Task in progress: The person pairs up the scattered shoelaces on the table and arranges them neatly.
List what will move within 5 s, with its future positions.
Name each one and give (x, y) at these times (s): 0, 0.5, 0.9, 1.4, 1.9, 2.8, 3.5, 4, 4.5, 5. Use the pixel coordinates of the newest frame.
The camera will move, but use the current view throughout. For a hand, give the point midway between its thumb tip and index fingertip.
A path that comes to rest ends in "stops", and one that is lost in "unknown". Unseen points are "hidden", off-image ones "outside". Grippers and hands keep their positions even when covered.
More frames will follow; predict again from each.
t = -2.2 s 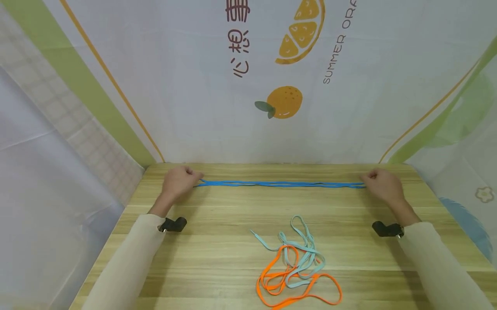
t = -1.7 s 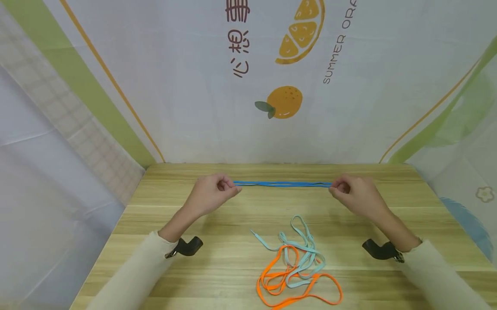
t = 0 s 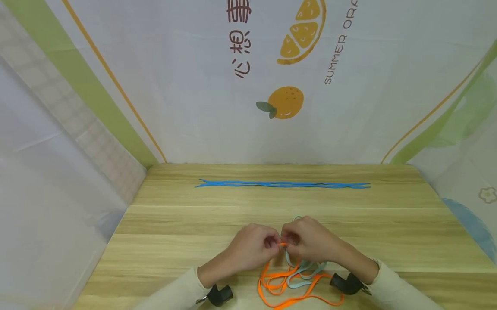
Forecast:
orange shoelace: (283, 245) (283, 244) (284, 235) (287, 227) (293, 222) (294, 218) (295, 213) (293, 205) (290, 205) (290, 207)
left hand: (274, 249) (269, 249) (259, 241) (243, 233) (227, 228) (197, 218) (188, 211) (188, 204) (193, 203) (193, 205)
right hand: (285, 247) (289, 247) (302, 239) (327, 230) (356, 224) (384, 220) (395, 217) (392, 206) (381, 205) (380, 207)

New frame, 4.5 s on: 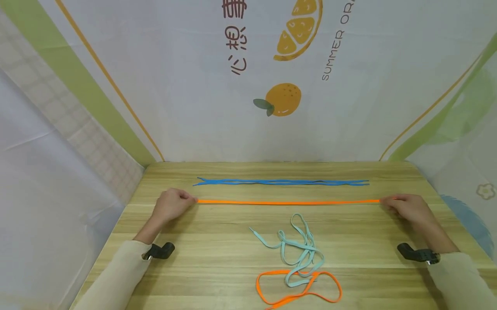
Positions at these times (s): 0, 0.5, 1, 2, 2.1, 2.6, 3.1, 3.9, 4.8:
orange shoelace: (298, 295) (298, 295) (298, 295) (298, 295) (298, 295) (298, 295) (298, 295) (276, 306) (266, 309)
left hand: (191, 202) (191, 204) (188, 203) (184, 198) (190, 200) (231, 230) (265, 255) (271, 274) (248, 273)
right hand: (379, 202) (379, 204) (381, 204) (384, 203) (378, 205) (337, 223) (292, 269) outside outside

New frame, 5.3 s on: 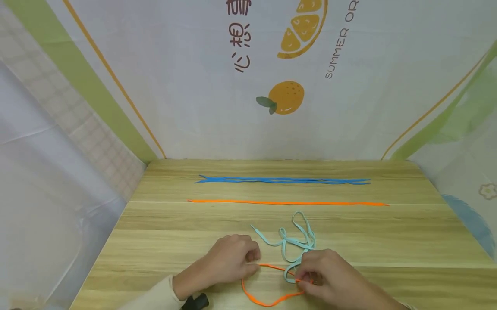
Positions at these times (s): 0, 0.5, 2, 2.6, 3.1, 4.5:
orange shoelace: (283, 298) (291, 295) (290, 287) (303, 232) (302, 208) (299, 170)
left hand: (254, 267) (278, 271) (200, 242) (165, 218) (157, 203) (160, 161)
right hand: (294, 286) (308, 273) (392, 241) (439, 224) (444, 211) (437, 176)

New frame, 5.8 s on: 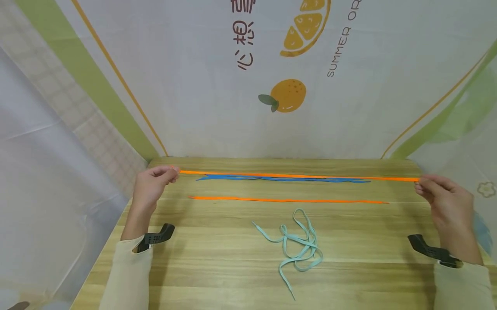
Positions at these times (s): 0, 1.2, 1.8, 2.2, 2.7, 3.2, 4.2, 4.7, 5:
orange shoelace: (298, 177) (293, 193) (292, 198) stops
left hand: (175, 172) (184, 193) (183, 197) stops
right hand: (418, 177) (394, 192) (389, 196) (387, 197) stops

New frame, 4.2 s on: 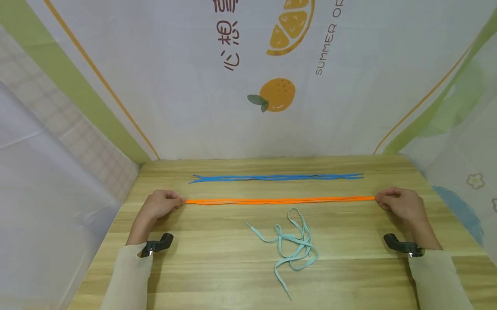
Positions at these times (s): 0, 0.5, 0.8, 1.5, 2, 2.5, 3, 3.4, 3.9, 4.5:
left hand: (179, 203) (178, 204) (178, 204) (176, 202) (171, 189) (180, 179) (219, 185) (257, 209) (277, 232) (271, 245)
right hand: (376, 197) (377, 197) (378, 196) (382, 196) (392, 190) (385, 179) (351, 181) (318, 200) (301, 225) (298, 231)

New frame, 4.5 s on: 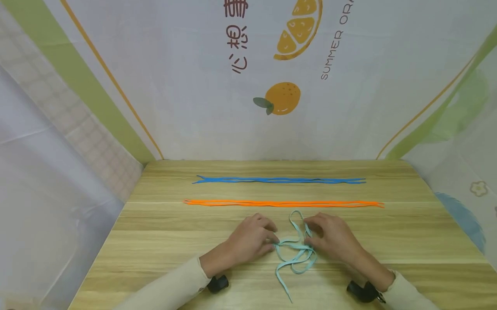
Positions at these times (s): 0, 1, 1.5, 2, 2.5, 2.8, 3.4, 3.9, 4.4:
mint green shoelace: (300, 234) (290, 234) (292, 248) (290, 244) (287, 237) (286, 234) (287, 226) (286, 222) (287, 220)
mint green shoelace: (300, 256) (291, 270) stops
left hand: (273, 246) (269, 259) (285, 252) (270, 246) (243, 239) (229, 236) (206, 229) (185, 224) (174, 218)
right hand: (300, 233) (298, 248) (294, 247) (303, 251) (327, 244) (338, 240) (363, 231) (378, 228) (389, 226)

